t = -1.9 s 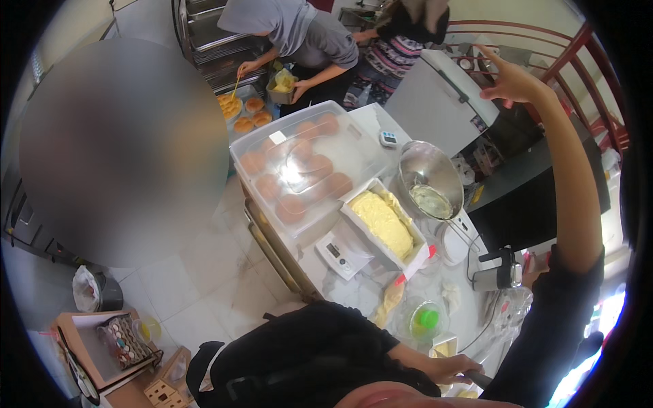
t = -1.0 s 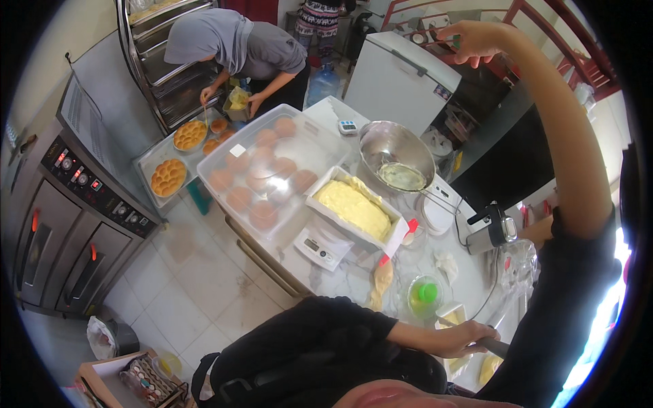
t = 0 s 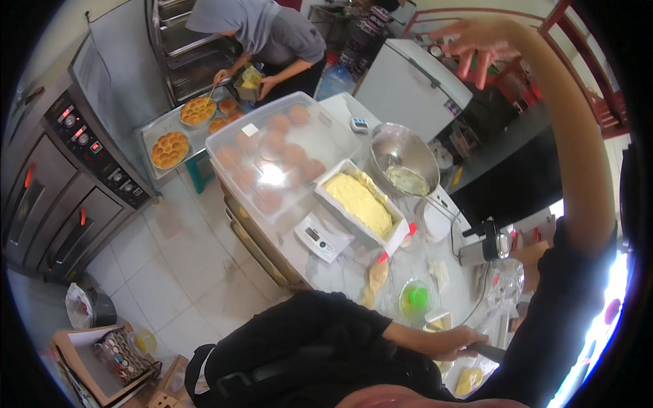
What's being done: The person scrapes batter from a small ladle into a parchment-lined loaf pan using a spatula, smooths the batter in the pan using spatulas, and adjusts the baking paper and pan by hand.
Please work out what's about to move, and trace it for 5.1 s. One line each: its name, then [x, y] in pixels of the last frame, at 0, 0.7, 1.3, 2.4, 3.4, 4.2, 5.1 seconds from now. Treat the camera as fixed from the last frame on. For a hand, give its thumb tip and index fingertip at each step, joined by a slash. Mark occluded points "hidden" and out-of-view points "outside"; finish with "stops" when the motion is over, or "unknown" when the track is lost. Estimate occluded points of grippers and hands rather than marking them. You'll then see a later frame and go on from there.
purple spatula with gray handle: [477, 348] [482, 331] [498, 320] [458, 309] [452, 337] [457, 365] [456, 356]
pink silicone spatula: hidden hidden hidden [424, 13] hidden [445, 378] [454, 373]
left hand: [470, 357]/[482, 349] [480, 342]/[487, 333] [506, 325]/[508, 314] [474, 317]/[467, 322] [462, 346]/[461, 345] [464, 360]/[456, 359] [462, 351]/[451, 352]
right hand: [446, 46]/[435, 35] [573, 317]/[588, 276] [581, 329]/[593, 297] [448, 95]/[454, 67] [575, 195]/[559, 189] [418, 379]/[431, 370] [431, 369]/[436, 361]

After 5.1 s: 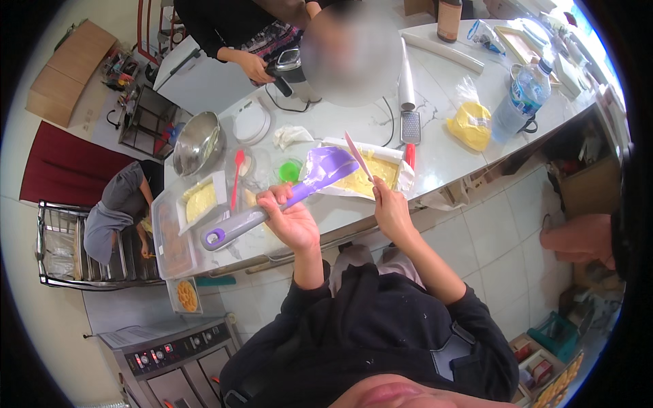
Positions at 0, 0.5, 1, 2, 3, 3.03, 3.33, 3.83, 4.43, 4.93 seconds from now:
purple spatula with gray handle: [286, 198] [291, 196] [291, 197] [301, 195] [317, 220] [317, 219] [316, 221] [324, 221] [317, 215] [319, 205]
pink silicone spatula: [371, 178] [370, 182] [374, 184] [372, 182] [384, 185] [385, 183] [380, 180] [378, 194] [382, 185] [387, 197]
left hand: [258, 203]/[275, 204] [266, 199]/[281, 201] [267, 201]/[281, 204] [282, 196]/[294, 202] [333, 233]/[322, 238] [331, 234]/[321, 239] [330, 230]/[318, 235] [345, 247]/[327, 236] [332, 230]/[323, 233] [337, 213]/[326, 216]
right hand: [375, 191]/[373, 180] [373, 198]/[371, 184] [380, 205]/[377, 185] [372, 199]/[372, 186] [395, 197]/[384, 185] [397, 193]/[386, 182] [398, 192]/[383, 181] [399, 206]/[382, 190] [401, 201]/[389, 183] [398, 208]/[386, 194]

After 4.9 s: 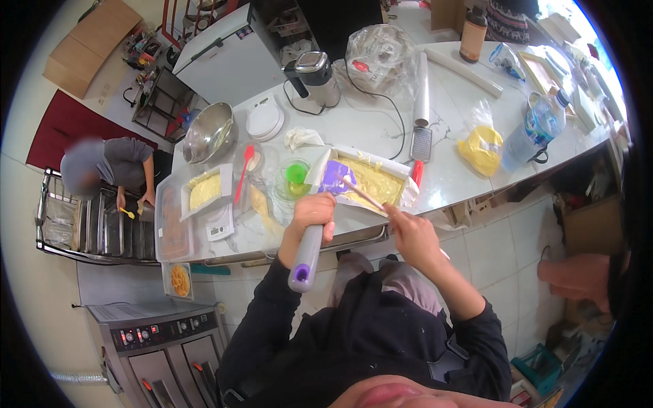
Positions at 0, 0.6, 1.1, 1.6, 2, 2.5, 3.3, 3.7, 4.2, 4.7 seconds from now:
purple spatula with gray handle: [319, 212] [324, 214] [298, 210] [307, 208] [298, 205] [290, 203] [279, 184] [280, 179] [199, 145] [189, 150]
pink silicone spatula: [388, 212] [387, 204] [390, 199] [381, 195] [366, 209] [362, 209] [355, 217] [366, 211] [396, 213] [387, 206]
left hand: [337, 222]/[325, 224] [338, 225]/[330, 228] [299, 202]/[304, 213] [304, 196]/[310, 212] [271, 202]/[283, 215] [260, 199]/[274, 211] [252, 177]/[262, 180] [254, 175]/[264, 175] [167, 151]/[172, 150] [172, 151]/[178, 145]
right hand: [397, 224]/[388, 208] [394, 212]/[385, 197] [396, 217]/[390, 196] [388, 208]/[383, 190] [369, 224]/[368, 206] [369, 227]/[369, 204] [358, 232]/[359, 213] [366, 227]/[369, 210] [393, 215]/[391, 204] [383, 209]/[387, 194]

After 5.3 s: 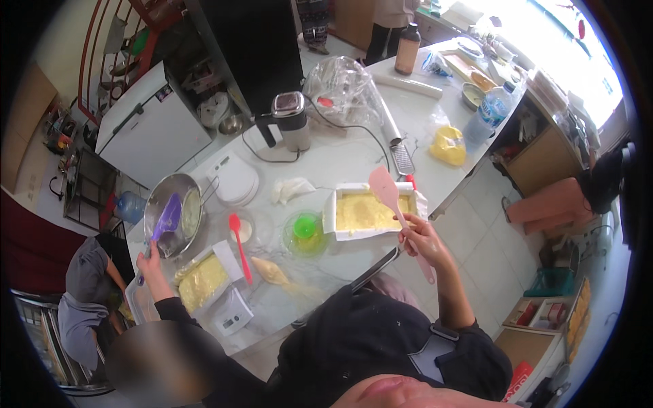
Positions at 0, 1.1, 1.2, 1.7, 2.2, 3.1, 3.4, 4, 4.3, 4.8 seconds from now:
pink silicone spatula: [404, 222] [264, 265] [255, 268] [234, 268] [241, 255] [233, 255] [220, 259] [217, 257] [213, 257] [203, 262]
large parchment-lined loaf pan of batter: [202, 282] [202, 282] [202, 282] [203, 282] [204, 282] [185, 291] stops
left hand: [139, 250]/[150, 242] [179, 262]/[184, 274] [183, 261]/[189, 271] [188, 263]/[190, 268] [193, 270]/[187, 272] [178, 267]/[178, 265] [180, 259]/[183, 255] stops
right hand: [403, 231]/[396, 218] [269, 268]/[266, 264] [257, 270]/[255, 265] [237, 269]/[235, 264] [239, 258]/[245, 254] [234, 256]/[232, 252] [222, 261]/[219, 255] [219, 258]/[216, 256] [216, 258]/[212, 255] [204, 265]/[201, 262]

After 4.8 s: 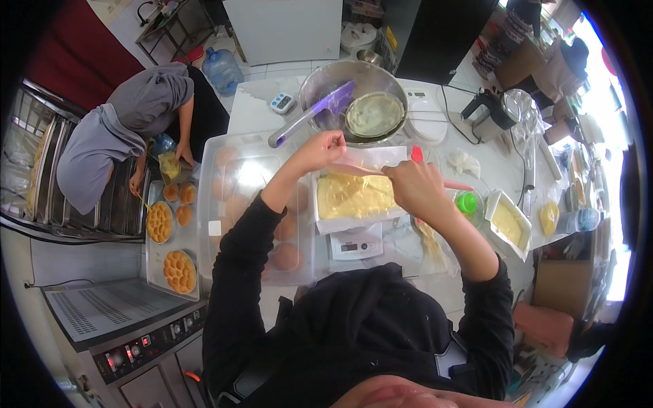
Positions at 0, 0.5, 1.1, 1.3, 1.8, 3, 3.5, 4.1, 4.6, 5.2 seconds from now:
pink silicone spatula: [396, 175] [413, 185] [409, 178] [410, 175] [395, 180] [365, 147] [365, 152] [406, 151] [424, 158] [434, 202]
left hand: [343, 152]/[340, 152] [342, 151]/[338, 150] [344, 150]/[340, 149] [344, 151]/[341, 150] [342, 150]/[338, 148] [340, 152]/[338, 151] [340, 151]/[337, 151] [338, 153]/[335, 153] [338, 150]/[335, 149] [353, 249]/[359, 252]
right hand: [400, 179]/[388, 172] [422, 195]/[407, 182] [417, 187]/[404, 175] [410, 183]/[410, 181] [392, 189]/[393, 190] [368, 166]/[375, 164] [373, 172]/[381, 171] [411, 161]/[410, 157] [430, 167]/[425, 162] [441, 210]/[433, 197]

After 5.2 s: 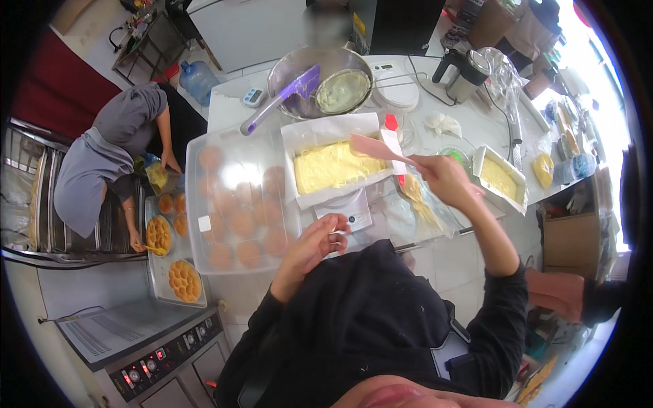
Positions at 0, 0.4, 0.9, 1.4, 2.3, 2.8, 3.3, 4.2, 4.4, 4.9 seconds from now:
pink silicone spatula: [413, 163] [398, 173] [400, 191] [399, 191] [417, 212] [370, 220] [384, 222] [419, 220] [392, 209] [428, 222]
left hand: [336, 221]/[344, 225] [341, 195]/[344, 193] [343, 201]/[344, 195] [342, 201]/[346, 199] [352, 207]/[358, 209] [351, 207]/[355, 215] [352, 208]/[354, 202] stops
right hand: [422, 170]/[412, 159] [411, 183]/[399, 167] [410, 199]/[397, 185] [404, 195]/[396, 187] [422, 222]/[421, 208] [377, 229]/[376, 214] [385, 233]/[388, 219] [425, 232]/[418, 219] [395, 215]/[388, 211] [431, 226]/[423, 224]

